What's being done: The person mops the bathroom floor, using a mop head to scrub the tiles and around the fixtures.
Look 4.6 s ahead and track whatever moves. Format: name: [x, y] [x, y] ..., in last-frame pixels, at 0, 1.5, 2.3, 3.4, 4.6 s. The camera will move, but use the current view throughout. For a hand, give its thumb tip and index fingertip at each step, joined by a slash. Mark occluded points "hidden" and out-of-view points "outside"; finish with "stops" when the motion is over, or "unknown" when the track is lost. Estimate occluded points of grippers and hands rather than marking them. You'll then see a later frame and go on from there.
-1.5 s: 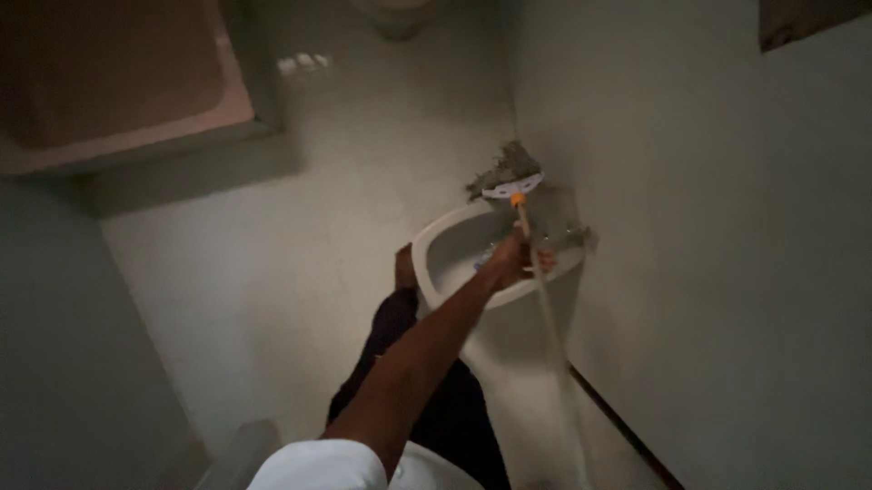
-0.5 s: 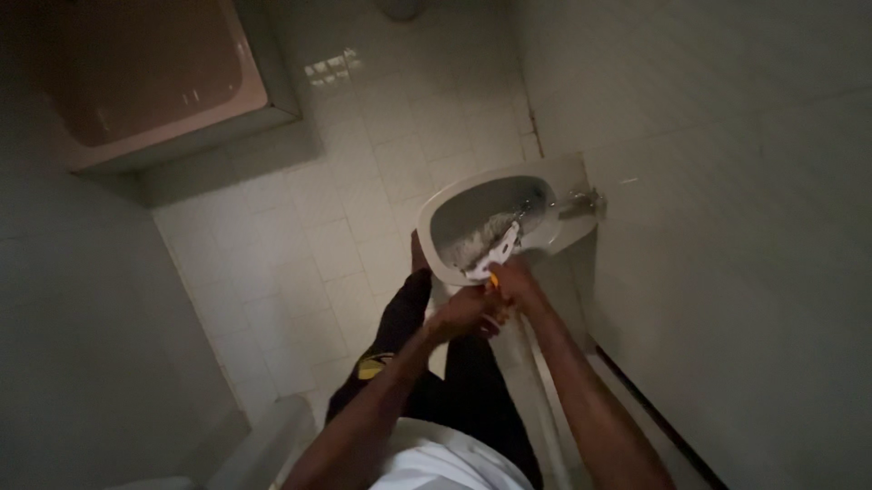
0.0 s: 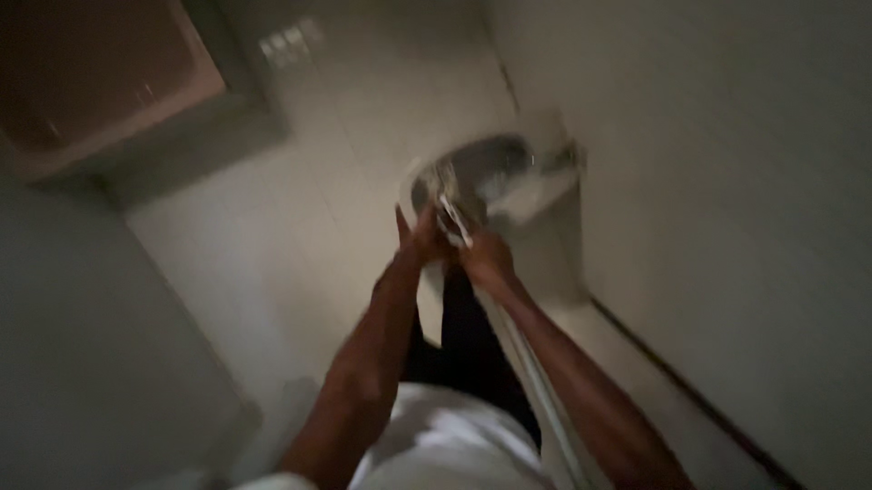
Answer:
string mop with pale blue handle: [456, 222] [456, 262] [445, 269] [472, 251] [440, 268]
left hand: [434, 192]/[465, 203] [434, 200]/[470, 209] [425, 206]/[463, 213] [477, 217]/[477, 222] [431, 204]/[458, 214]
right hand: [460, 251]/[469, 239] [454, 283]/[469, 255] [479, 184]/[447, 172] [440, 194]/[451, 190] [487, 168]/[452, 154]

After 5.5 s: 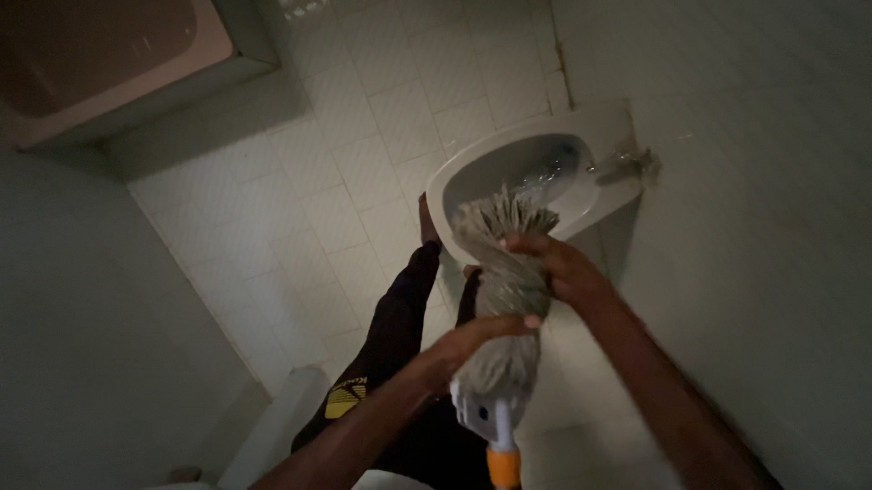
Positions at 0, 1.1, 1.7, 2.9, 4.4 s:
string mop with pale blue handle: [497, 411] [494, 321] [494, 334] [498, 364] [504, 354]
left hand: [530, 321]/[533, 337] [516, 275]/[516, 276] [513, 245]/[490, 233] [489, 249]/[519, 253] [534, 261]/[548, 263]
right hand: [512, 240]/[488, 244] [484, 215]/[500, 222] [515, 208]/[509, 217] [559, 213]/[526, 203] [499, 226]/[509, 233]

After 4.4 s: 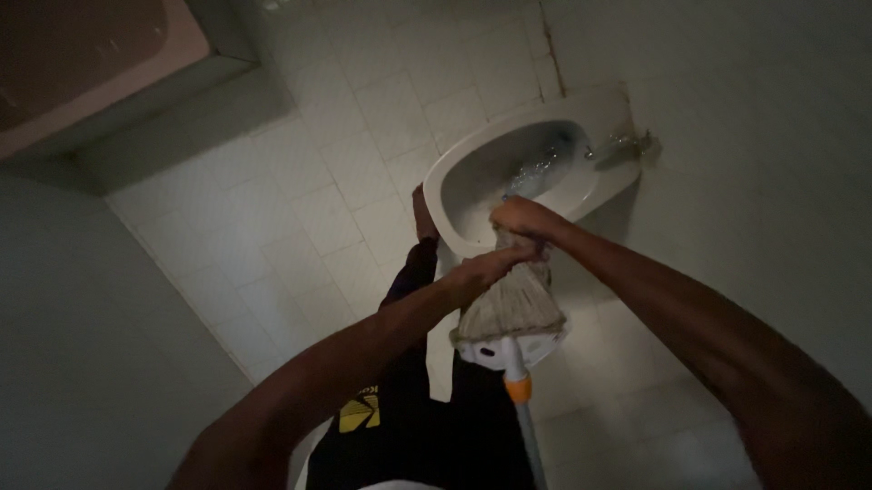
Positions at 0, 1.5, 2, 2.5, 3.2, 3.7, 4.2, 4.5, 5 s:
string mop with pale blue handle: [510, 350] [243, 2] [120, 35] outside outside outside outside outside outside
left hand: [534, 253]/[548, 255] outside [342, 282]/[357, 288] [126, 122]/[115, 109] [131, 296]/[123, 277] [164, 162]/[168, 161] [155, 144]/[151, 138] [145, 374]/[148, 353] [185, 215]/[180, 209]
right hand: [494, 221]/[504, 228] [472, 331]/[486, 330] [316, 256]/[329, 266] [153, 82]/[179, 105] [141, 174]/[151, 114] [186, 185]/[220, 108] [188, 225]/[217, 161] [153, 242]/[174, 186] [176, 248]/[194, 191]

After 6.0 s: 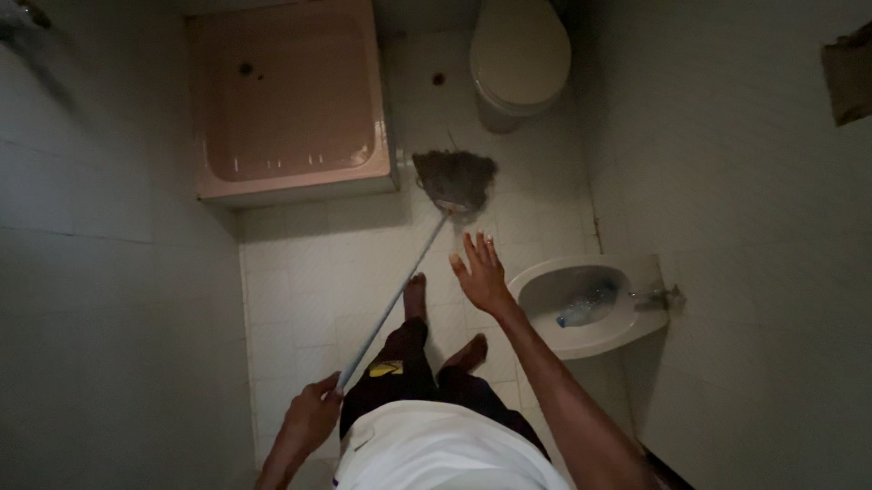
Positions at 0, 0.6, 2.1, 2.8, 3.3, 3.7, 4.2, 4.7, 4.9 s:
string mop with pale blue handle: [454, 203] [504, 151] [643, 191] [654, 102] [631, 40] [635, 66] [644, 20] [667, 108] [668, 125]
left hand: [338, 384]/[336, 374] [425, 299]/[419, 292] [605, 349]/[598, 360] [646, 251]/[633, 246] [628, 146]/[619, 149] [690, 234]/[673, 238] [632, 187]/[622, 188] [627, 323]/[619, 322] [624, 333]/[616, 329]
right hand: [452, 259]/[468, 233] [492, 252]/[507, 234] [633, 234]/[639, 214] [701, 187]/[699, 171] [738, 174]/[735, 159] [736, 175]/[732, 159] [745, 177]/[743, 160] [681, 215]/[679, 199] [679, 215]/[678, 202]

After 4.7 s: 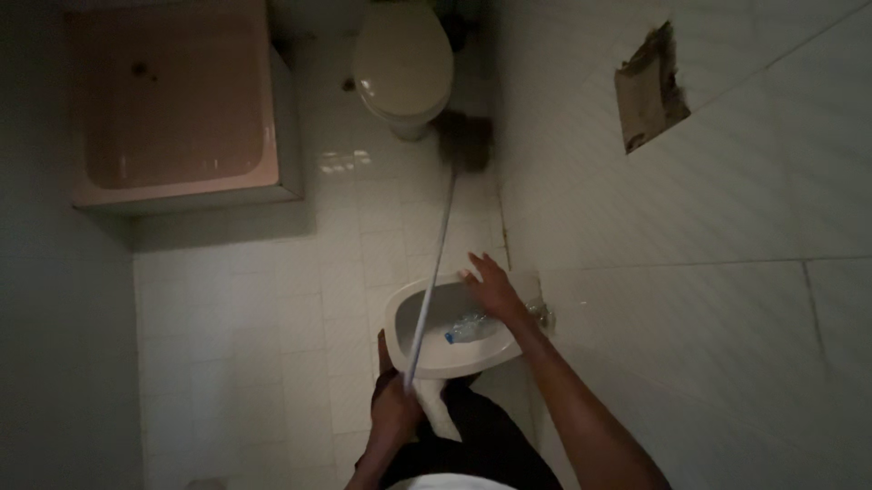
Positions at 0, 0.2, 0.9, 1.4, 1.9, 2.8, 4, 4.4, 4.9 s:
string mop with pale blue handle: [459, 159] [459, 178] [436, 148] [407, 247] [428, 194] [386, 211] [346, 261] [295, 278] [291, 249]
left hand: [414, 383]/[413, 379] [408, 395]/[407, 388] [366, 335]/[367, 317] [288, 422]/[293, 408] [351, 340]/[350, 330] [312, 343]/[315, 323] [193, 425]/[209, 394] [205, 469]/[209, 438] [183, 430]/[189, 405]
right hand: [466, 273]/[472, 252] [463, 273]/[472, 255] [437, 307]/[448, 293] [429, 329]/[450, 306] [425, 370]/[443, 343] [351, 371]/[370, 341] [296, 375]/[307, 344] [285, 387]/[294, 354] [269, 394]/[274, 361]

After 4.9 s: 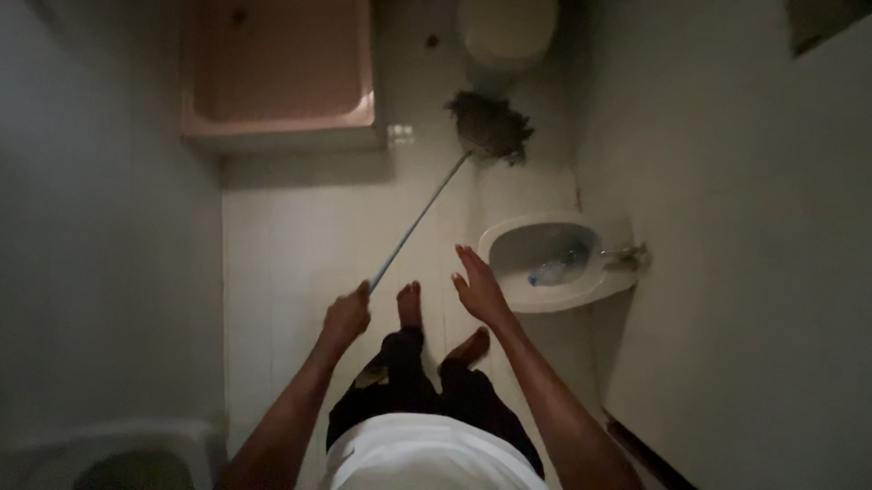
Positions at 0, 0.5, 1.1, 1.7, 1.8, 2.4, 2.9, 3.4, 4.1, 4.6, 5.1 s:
string mop with pale blue handle: [477, 146] [411, 189] [420, 136] [415, 224] [425, 207] [445, 236] [444, 231] [405, 268] [365, 253] [355, 310] [359, 248]
left hand: [361, 304]/[363, 285] [366, 358]/[368, 364] [391, 283]/[385, 269] [428, 388]/[421, 369] [432, 349]/[428, 347] [405, 430]/[398, 413] [412, 388]/[405, 377] [338, 478]/[335, 454] [351, 403]/[345, 385] outside [346, 427]/[340, 410]
right hand: [455, 276]/[459, 247] [410, 304]/[409, 279] [426, 278]/[430, 253] [446, 282]/[460, 257] [462, 282]/[473, 255] [478, 326]/[483, 307] [483, 346]/[491, 326] [449, 368]/[457, 347] [386, 383]/[397, 350] [386, 389]/[389, 359] [389, 374]/[389, 345]

